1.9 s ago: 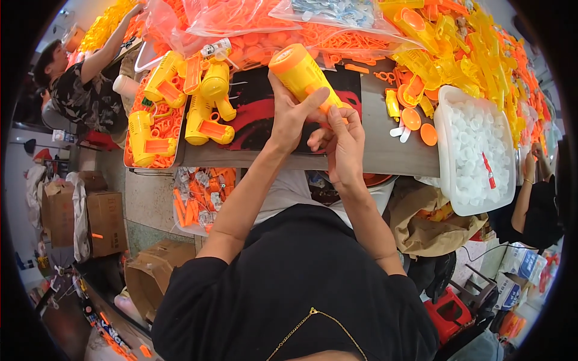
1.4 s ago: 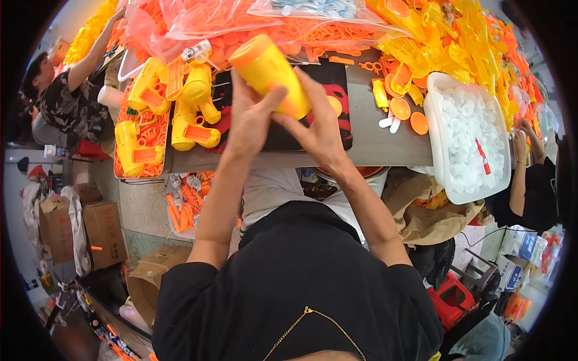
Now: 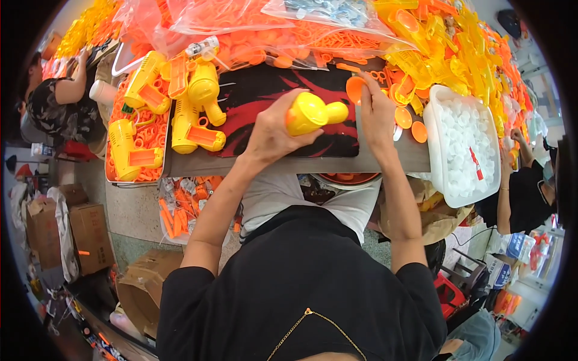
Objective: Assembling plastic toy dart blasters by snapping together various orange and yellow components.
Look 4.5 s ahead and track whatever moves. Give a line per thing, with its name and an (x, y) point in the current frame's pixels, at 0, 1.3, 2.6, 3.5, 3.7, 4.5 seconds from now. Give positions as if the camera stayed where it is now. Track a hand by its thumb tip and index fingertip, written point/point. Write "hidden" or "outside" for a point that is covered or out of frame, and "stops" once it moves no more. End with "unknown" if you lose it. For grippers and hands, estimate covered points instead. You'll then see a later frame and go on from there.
yellow toy blaster: (308, 113) (333, 128) (238, 122) (318, 139) (337, 143) (346, 154)
round orange cap: (355, 88) (348, 118) hidden hidden hidden hidden
small orange end cap: hidden hidden (304, 67) (378, 131) (398, 152) hidden
left hand: (319, 130)/(305, 91) (341, 140)/(343, 101) (251, 128)/(214, 99) (337, 153)/(322, 106) (351, 160)/(343, 111) (339, 167)/(365, 135)
right hand: (357, 97)/(354, 82) (329, 66)/(318, 92) (304, 73)/(300, 56) (361, 89)/(327, 108) (393, 100)/(353, 100) (375, 118)/(366, 146)

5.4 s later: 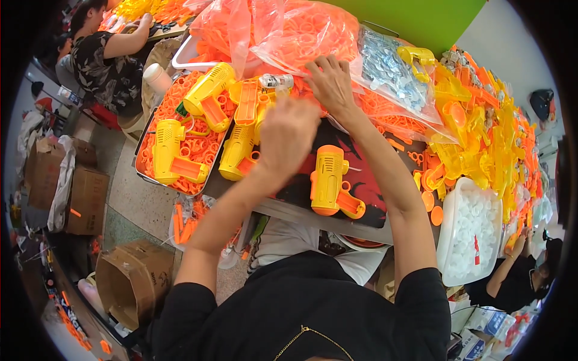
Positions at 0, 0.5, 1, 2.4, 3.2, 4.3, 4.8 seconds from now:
yellow toy blaster: (329, 179) (329, 179) (329, 179) (319, 164) (356, 180) (376, 175) (360, 180)
plastic bag of orange rings: (303, 34) (312, 30) (311, 35) (309, 54) stops
orange nozzle ring: hidden hidden hidden (391, 161) (373, 173) hidden (362, 195)
left hand: (316, 123)/(315, 112) (280, 54)/(283, 54) (276, 42)/(278, 44) (323, 173)/(320, 144) (365, 176)/(357, 146) (371, 194)/(379, 152) (344, 186)/(346, 162)
right hand: (307, 76)/(308, 68) (304, 72)/(305, 67) (343, 74)/(344, 72) (395, 159)/(389, 154) (379, 172)/(375, 172) (394, 169)/(371, 162) (382, 106)/(391, 103)

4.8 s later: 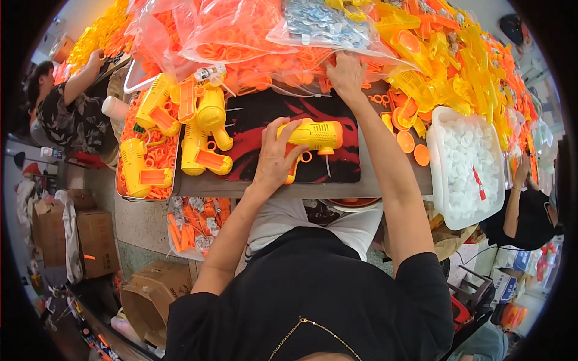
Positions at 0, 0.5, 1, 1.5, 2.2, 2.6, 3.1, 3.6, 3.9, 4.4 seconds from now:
yellow toy blaster: (312, 135) (315, 133) (323, 131) (313, 137) (318, 128) (321, 129) (348, 142) (348, 142) (348, 142) (344, 135)
orange nozzle ring: (326, 152) (331, 149) (338, 145) hidden hidden (332, 142) (358, 152) stops
blue oval sticker with white backing: (390, 152) (390, 152) (390, 152) (390, 152) (390, 152) (381, 168) (379, 147) (354, 133) (354, 109) (367, 131)
left hand: (305, 148)/(298, 123) (312, 144)/(308, 118) (315, 134)/(306, 106) (300, 121)/(301, 117) (300, 124)/(300, 115) (292, 125)/(291, 114) (335, 134)/(332, 112) (352, 139)/(358, 118) (352, 112)/(351, 104) (326, 138)/(326, 122)
right hand: (326, 58)/(335, 52) (341, 98)/(339, 93) (346, 94)/(342, 89) (318, 115)/(317, 112) (330, 132)/(333, 127) (370, 189)/(379, 174) (394, 152)/(391, 155) (366, 127)/(361, 129) (356, 126)/(351, 124) (378, 132)/(381, 137)

